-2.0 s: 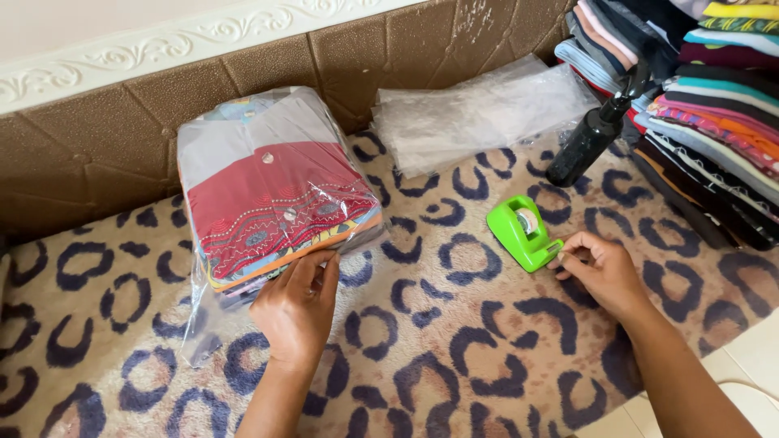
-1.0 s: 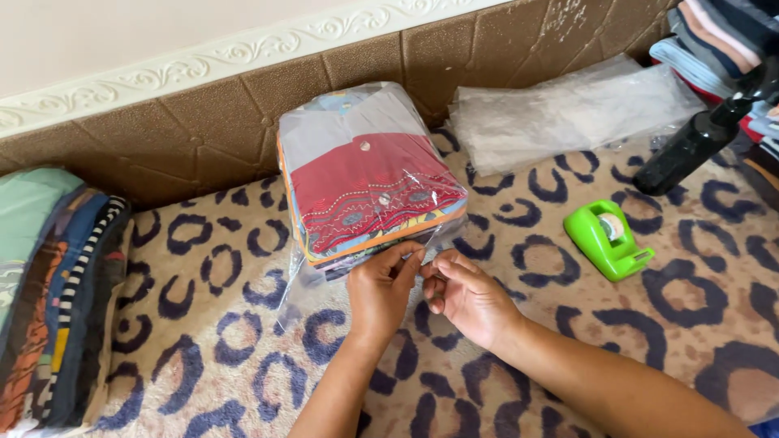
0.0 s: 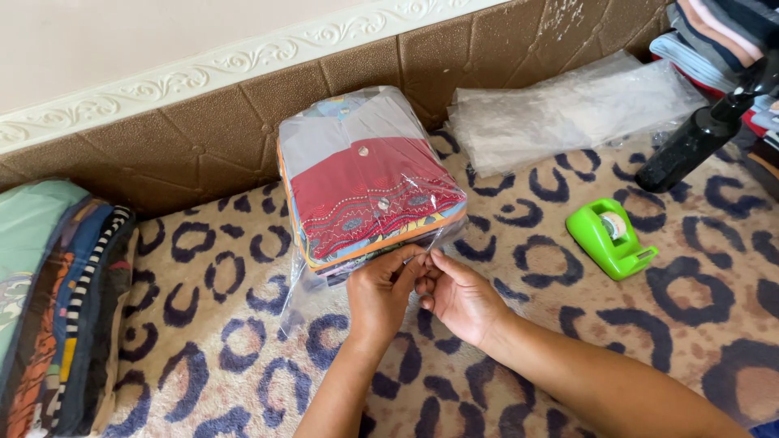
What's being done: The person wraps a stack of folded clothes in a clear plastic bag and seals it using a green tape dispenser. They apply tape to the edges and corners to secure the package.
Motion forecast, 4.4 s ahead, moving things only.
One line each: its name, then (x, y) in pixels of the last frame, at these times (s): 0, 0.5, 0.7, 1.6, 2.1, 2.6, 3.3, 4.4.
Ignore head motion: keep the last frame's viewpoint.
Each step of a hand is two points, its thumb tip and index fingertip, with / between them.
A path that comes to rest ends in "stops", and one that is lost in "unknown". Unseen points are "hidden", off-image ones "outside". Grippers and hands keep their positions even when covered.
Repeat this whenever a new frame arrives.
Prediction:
piece of clear tape: (426, 254) (410, 246) hidden hidden hidden hidden hidden hidden
left hand: (422, 256)/(427, 251) (398, 253)/(406, 245) (385, 250)/(395, 240) (334, 269)/(267, 231) (328, 315)/(318, 321) (344, 297)/(340, 304) (338, 278)/(332, 278) (364, 268)/(367, 264)
right hand: (433, 251)/(426, 262) (420, 241)/(416, 256) (416, 237)/(411, 267) (387, 276)/(400, 284) (343, 289)/(322, 278) (359, 317)/(325, 276) (378, 270)/(383, 280) (395, 262)/(399, 268)

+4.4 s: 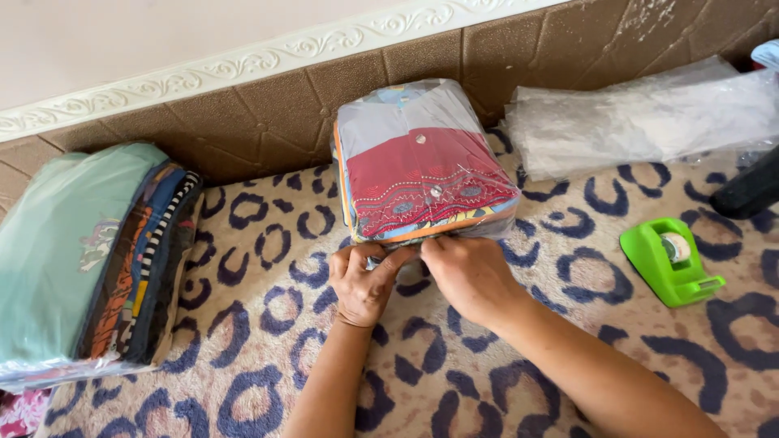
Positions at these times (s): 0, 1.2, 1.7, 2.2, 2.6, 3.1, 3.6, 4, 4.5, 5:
stack of folded clothes in clear bag with red and grey shirt on top: (424, 165) (412, 172) (410, 173) (406, 173) (406, 174) (413, 171) (411, 170) (404, 170) stops
piece of clear tape: hidden hidden hidden hidden (700, 287) (721, 293) (462, 282) (426, 275) (410, 264) (410, 253)
left hand: (402, 255)/(405, 253) (399, 249)/(400, 247) (399, 251)/(399, 250) (397, 250)/(395, 250) (396, 250)/(395, 250) (398, 253)/(401, 249) (401, 255)/(404, 256) (402, 254)/(389, 253) stops
right hand: (433, 254)/(436, 261) (695, 276)/(690, 275) (699, 277)/(699, 278) (711, 296)/(708, 299) (702, 295)/(706, 303) (736, 295)/(735, 288) (471, 289)/(462, 277) (439, 283)/(422, 235) (418, 268)/(413, 249) (415, 257)/(419, 246)

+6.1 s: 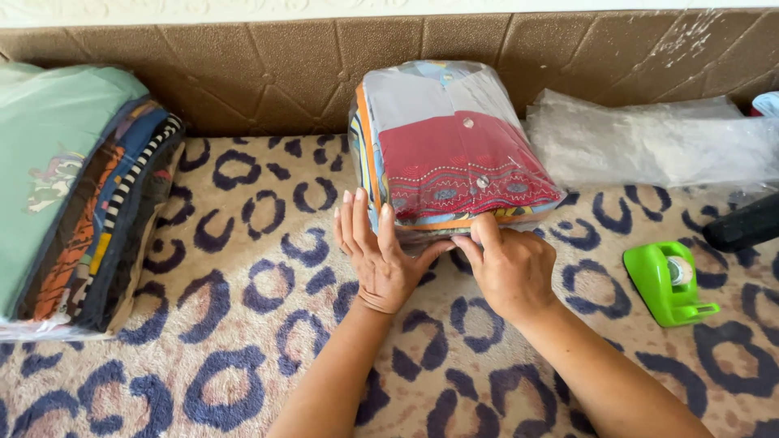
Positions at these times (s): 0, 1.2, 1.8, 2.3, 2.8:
stack of folded clothes in clear bag with red and grey shirt on top: (450, 150) (444, 160) (394, 238) (226, 232) (215, 165)
left hand: (453, 237)/(390, 203) (378, 170)/(407, 175) (286, 306)/(300, 279) (134, 338)/(128, 337) (179, 243)/(161, 253)
right hand: (455, 239)/(482, 240) (512, 172)/(486, 176) (465, 253)/(458, 236) (326, 245)/(319, 224) (299, 186)/(291, 178)

